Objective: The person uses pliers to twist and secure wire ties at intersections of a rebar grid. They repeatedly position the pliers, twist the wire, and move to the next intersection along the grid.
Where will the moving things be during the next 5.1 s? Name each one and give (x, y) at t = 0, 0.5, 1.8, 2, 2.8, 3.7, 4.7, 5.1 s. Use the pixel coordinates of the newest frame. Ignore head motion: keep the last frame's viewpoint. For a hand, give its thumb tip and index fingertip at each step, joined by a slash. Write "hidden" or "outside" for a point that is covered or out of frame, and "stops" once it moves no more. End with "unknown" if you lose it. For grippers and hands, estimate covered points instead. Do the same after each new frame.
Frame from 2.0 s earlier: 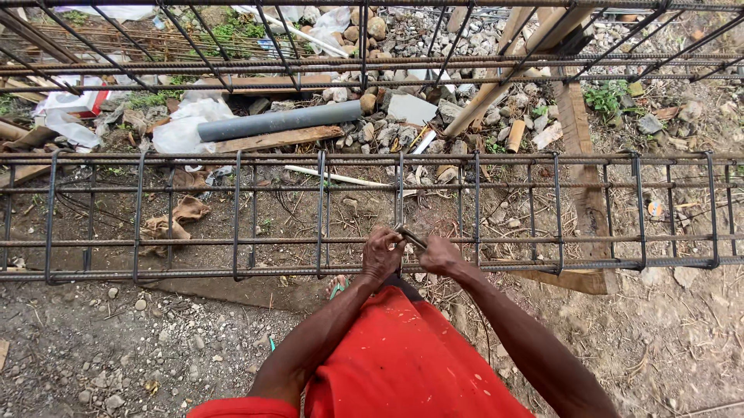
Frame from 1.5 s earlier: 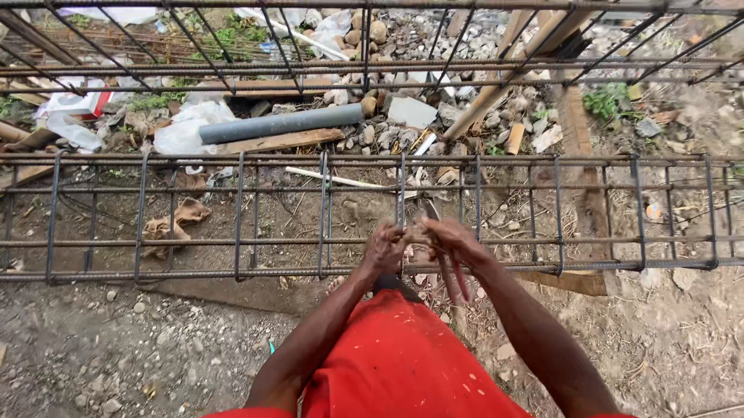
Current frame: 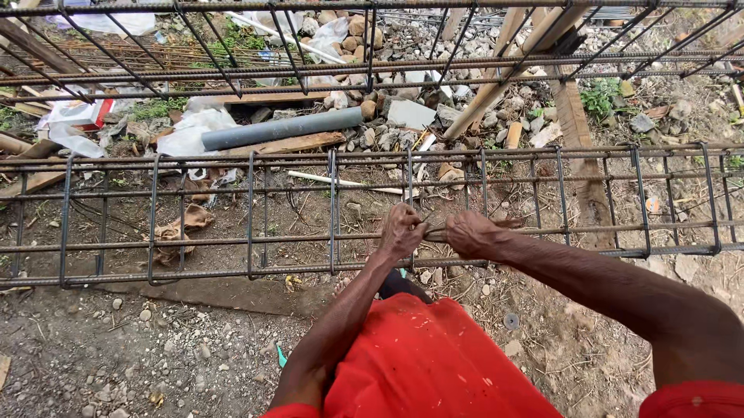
red-handled pliers: (467, 229) (468, 275) (473, 224) (469, 227) (468, 219) (476, 236) (506, 282) (485, 264)
left hand: (424, 222)/(420, 229) (436, 255)/(445, 245) (457, 237)/(459, 224) (461, 233)/(465, 214) (481, 226)/(465, 217) (478, 254)/(459, 239) (483, 259)/(472, 265) (467, 246)/(472, 241)
right hand: (464, 238)/(464, 235) (442, 260)/(451, 267) (492, 218)/(483, 208) (492, 236)/(489, 224) (481, 233)/(483, 211) (490, 243)/(493, 232) (486, 248)/(474, 273) (480, 233)/(474, 267)

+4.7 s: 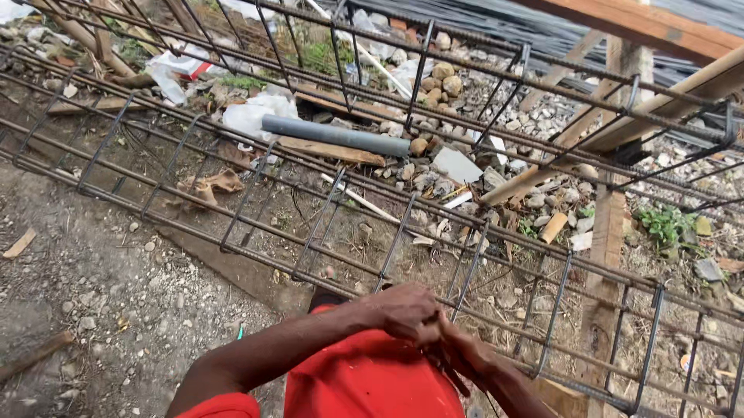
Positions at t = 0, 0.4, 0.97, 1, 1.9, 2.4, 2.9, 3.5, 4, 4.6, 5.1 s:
red-handled pliers: (445, 363) (437, 336) (474, 285) (470, 283) (436, 263) (421, 252) (418, 244) stops
thin tie wire: hidden hidden (447, 339) (447, 339) (413, 198) (413, 199) (414, 185) stops
left hand: (433, 329)/(421, 331) (425, 309)/(431, 306) (412, 282)/(412, 289) (413, 279)/(412, 285) (410, 195)/(398, 199) (410, 192)/(410, 195) (412, 175)/(410, 180) (415, 182)/(412, 182) (415, 183)/(412, 185) (413, 181)/(411, 185) (411, 175)/(412, 179)
right hand: (439, 319)/(420, 340) (445, 302)/(426, 334) (454, 279)/(445, 274) (452, 269)/(445, 272) (426, 231)/(424, 226) (415, 220)/(414, 216) (417, 210)/(415, 208) (416, 211)/(417, 207) (417, 211)/(420, 208) (420, 211)/(420, 210) (416, 212)/(412, 212)

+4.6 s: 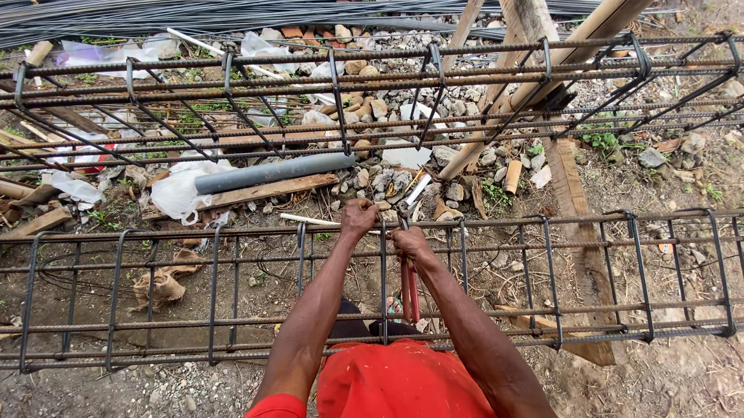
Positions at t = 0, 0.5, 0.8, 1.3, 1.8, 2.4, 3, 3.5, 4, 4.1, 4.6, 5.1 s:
red-handled pliers: (408, 269) (403, 270) (421, 276) (451, 295) (408, 267) (409, 271) (407, 266) (408, 268) (416, 264) stops
thin tie wire: (379, 212) (377, 213) (383, 224) (388, 221) (389, 210) (389, 213) (378, 228) (381, 238) stops
left hand: (376, 209)/(375, 212) (371, 202)/(374, 205) (375, 218)/(367, 220) (380, 215)/(371, 220) (393, 204)/(383, 212) (385, 206)/(383, 213) (380, 230)/(379, 228) (377, 240)/(379, 241) stops
right hand: (395, 238)/(394, 237) (391, 239)/(388, 240) (395, 249)/(392, 249) (430, 263)/(429, 261) (393, 242)/(392, 238) stops

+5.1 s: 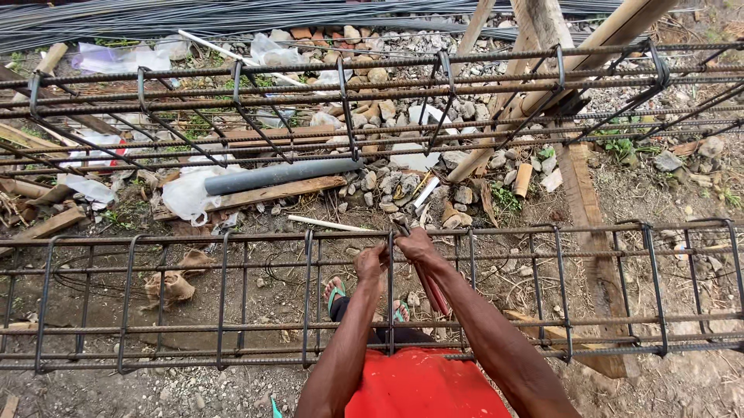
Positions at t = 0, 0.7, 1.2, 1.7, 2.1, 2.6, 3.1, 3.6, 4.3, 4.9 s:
red-handled pliers: (424, 271) (422, 274) (422, 273) (420, 271) (419, 270) (426, 266) (418, 231) (449, 218) (406, 248) (485, 252)
thin tie wire: (388, 244) (388, 243) (390, 238) (389, 231) (391, 231) (395, 233) (394, 229) (393, 231) (393, 228) (409, 206)
left hand: (383, 243)/(383, 249) (391, 238)/(388, 239) (387, 236)/(379, 236) (376, 221)/(378, 224) (389, 226)/(387, 225) (389, 229)/(389, 235) (392, 222)/(395, 237) (389, 227)/(396, 238) (393, 228)/(391, 237) (386, 215)/(387, 216)
right hand: (401, 243)/(399, 244) (400, 244)/(400, 244) (401, 241)/(401, 245) (400, 242)/(400, 246) (397, 240)/(399, 246) (404, 233)/(403, 234) (395, 231)/(395, 229) (403, 218)/(410, 221) (396, 210)/(392, 214) (459, 203)/(463, 209)

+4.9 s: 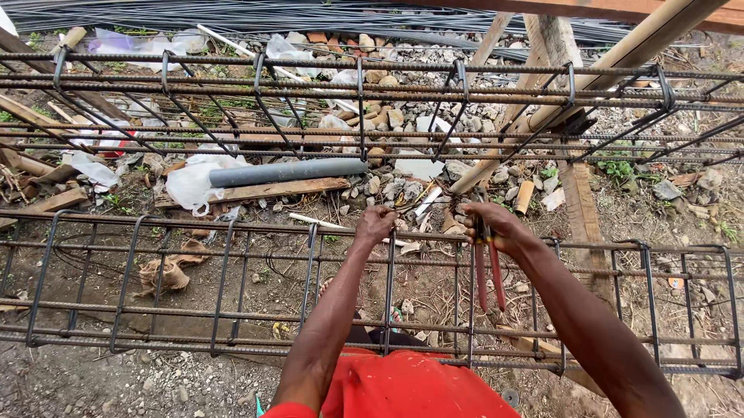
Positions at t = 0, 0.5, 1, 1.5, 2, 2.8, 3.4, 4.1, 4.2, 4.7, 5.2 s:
red-handled pliers: (485, 255) (460, 256) (460, 191) (424, 183) (442, 189) (446, 210) (451, 212) (448, 193) (447, 195) (443, 193) (445, 199)
thin tie wire: (413, 207) (392, 220) (389, 216) (393, 217) hidden hidden hidden hidden hidden hidden hidden
left hand: (390, 214)/(390, 215) (385, 206)/(389, 214) (380, 204)/(385, 214) (384, 200)/(387, 206) (435, 224)/(426, 193) (448, 224)/(441, 209) (448, 219)/(448, 208) (455, 191)/(453, 195) (457, 194)/(444, 205) (454, 213)/(444, 209) (454, 201)/(444, 194)
right hand: (463, 205)/(466, 212) (463, 271)/(449, 244) (463, 200)/(452, 203) (444, 198)/(422, 194) (447, 192)/(447, 189) (465, 214)/(446, 190) (467, 222)/(441, 202) (454, 202)/(465, 201) (444, 202)/(455, 202) (448, 203)/(448, 178) (463, 201)/(457, 191)

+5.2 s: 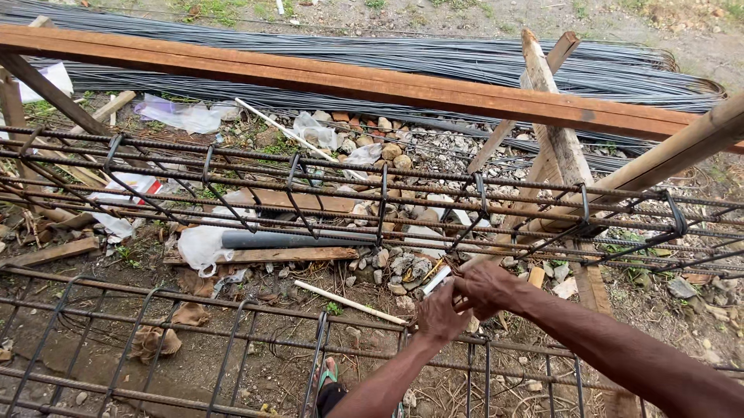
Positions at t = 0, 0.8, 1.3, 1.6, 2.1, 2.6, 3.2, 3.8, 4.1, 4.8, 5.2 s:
red-handled pliers: (460, 298) (465, 301) (470, 305) (474, 311) (478, 323) outside outside outside (385, 407) outside outside
left hand: (471, 306)/(461, 296) (474, 326)/(466, 317) (474, 312)/(461, 300) (468, 322)/(467, 310) (485, 347)/(469, 319) outside outside outside outside outside (284, 417)/(287, 415)
right hand: (478, 302)/(472, 291) (487, 304)/(458, 287) (488, 307)/(471, 293) (492, 314)/(479, 296) (492, 330)/(486, 317) outside outside outside outside outside outside

